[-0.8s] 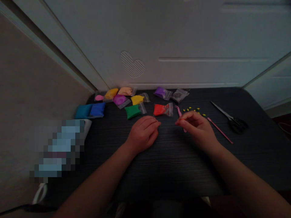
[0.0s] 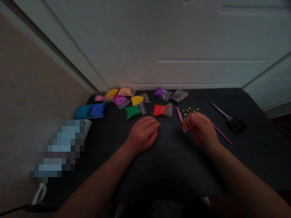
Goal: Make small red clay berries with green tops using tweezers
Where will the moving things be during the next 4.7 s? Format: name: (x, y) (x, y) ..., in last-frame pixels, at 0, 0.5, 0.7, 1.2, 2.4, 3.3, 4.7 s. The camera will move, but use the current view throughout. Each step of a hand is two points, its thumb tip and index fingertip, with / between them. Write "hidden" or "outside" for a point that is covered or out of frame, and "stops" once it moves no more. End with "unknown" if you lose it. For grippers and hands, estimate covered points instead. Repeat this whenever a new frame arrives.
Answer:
small red clay piece: hidden hidden hidden (189, 118) (183, 115) hidden (183, 121)
right hand: (190, 115)/(191, 126) (190, 112)/(183, 120) (186, 116)/(184, 125) (191, 111)/(187, 126) (185, 117)/(180, 112) (188, 115)/(186, 125) (184, 118)/(180, 127)

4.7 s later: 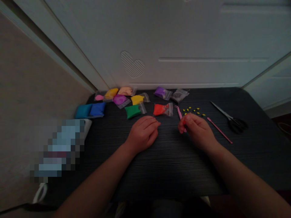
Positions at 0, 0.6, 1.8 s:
small red clay piece: (183, 121) (180, 118) (175, 123)
right hand: (184, 117)/(180, 127) (183, 119)/(174, 114) (175, 128)/(171, 122)

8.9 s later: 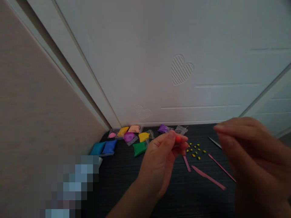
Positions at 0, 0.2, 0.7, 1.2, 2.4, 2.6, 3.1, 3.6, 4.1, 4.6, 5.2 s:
small red clay piece: (178, 139) (179, 140) (188, 144) (193, 151) (192, 158) (190, 157) (190, 157) (188, 158) (189, 156) (190, 149) (175, 134)
left hand: (174, 132)/(186, 139) (174, 135)/(184, 139) (169, 137)/(182, 133) (161, 152)/(196, 144) (156, 163)/(201, 156) (157, 165)/(198, 157) (157, 161)/(196, 157) (162, 165)/(196, 159) (170, 159)/(198, 158) (178, 147)/(194, 147) (170, 133)/(173, 130)
right hand: (220, 139)/(218, 131) (190, 154)/(189, 139) (191, 152)/(189, 143) (191, 157)/(194, 144) (184, 161)/(191, 141) (184, 162)/(190, 139) (186, 162)/(193, 136) (183, 165)/(184, 135) (185, 163)/(188, 135) (187, 155)/(190, 130) (226, 126)/(222, 115)

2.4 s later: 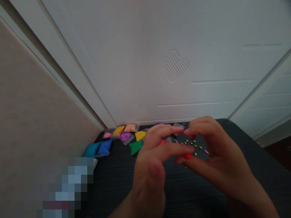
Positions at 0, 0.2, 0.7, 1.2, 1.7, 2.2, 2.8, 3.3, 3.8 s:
small red clay piece: (187, 156) (185, 155) (185, 155) (183, 156) (184, 154) (185, 146) (170, 131) (169, 130) (194, 148)
left hand: (148, 164)/(196, 153) (149, 166)/(194, 154) (149, 162)/(191, 155) (154, 165)/(191, 157) (163, 159)/(194, 155) (173, 145)/(189, 144) (165, 130)/(168, 128) (166, 130)/(171, 129) (196, 151)/(195, 148)
right hand: (179, 158)/(186, 138) (179, 160)/(185, 136) (182, 160)/(188, 133) (178, 163)/(179, 133) (180, 161)/(183, 133) (183, 152)/(186, 127) (221, 122)/(217, 111) (253, 122)/(246, 114) (221, 159)/(217, 155)

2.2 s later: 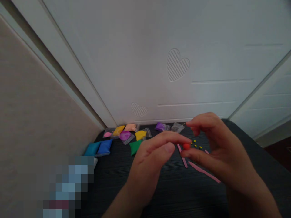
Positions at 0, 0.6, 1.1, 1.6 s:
small red clay piece: (186, 146) (171, 131) (170, 130) (195, 147)
left hand: (174, 145)/(190, 144) (166, 130)/(169, 127) (167, 130)/(172, 128) (196, 151)/(195, 148)
right hand: (183, 152)/(187, 126) (223, 121)/(219, 110) (255, 122)/(247, 114) (221, 159)/(218, 155)

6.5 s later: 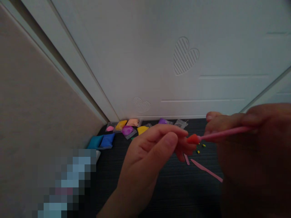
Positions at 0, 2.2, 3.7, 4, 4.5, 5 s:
small red clay piece: (193, 140) (168, 127) (174, 174) (170, 168) (171, 171) hidden
left hand: (176, 137)/(191, 135) (165, 130)/(170, 121) (175, 176)/(179, 171) (170, 171)/(173, 167) (169, 171)/(173, 169) (152, 153)/(155, 155)

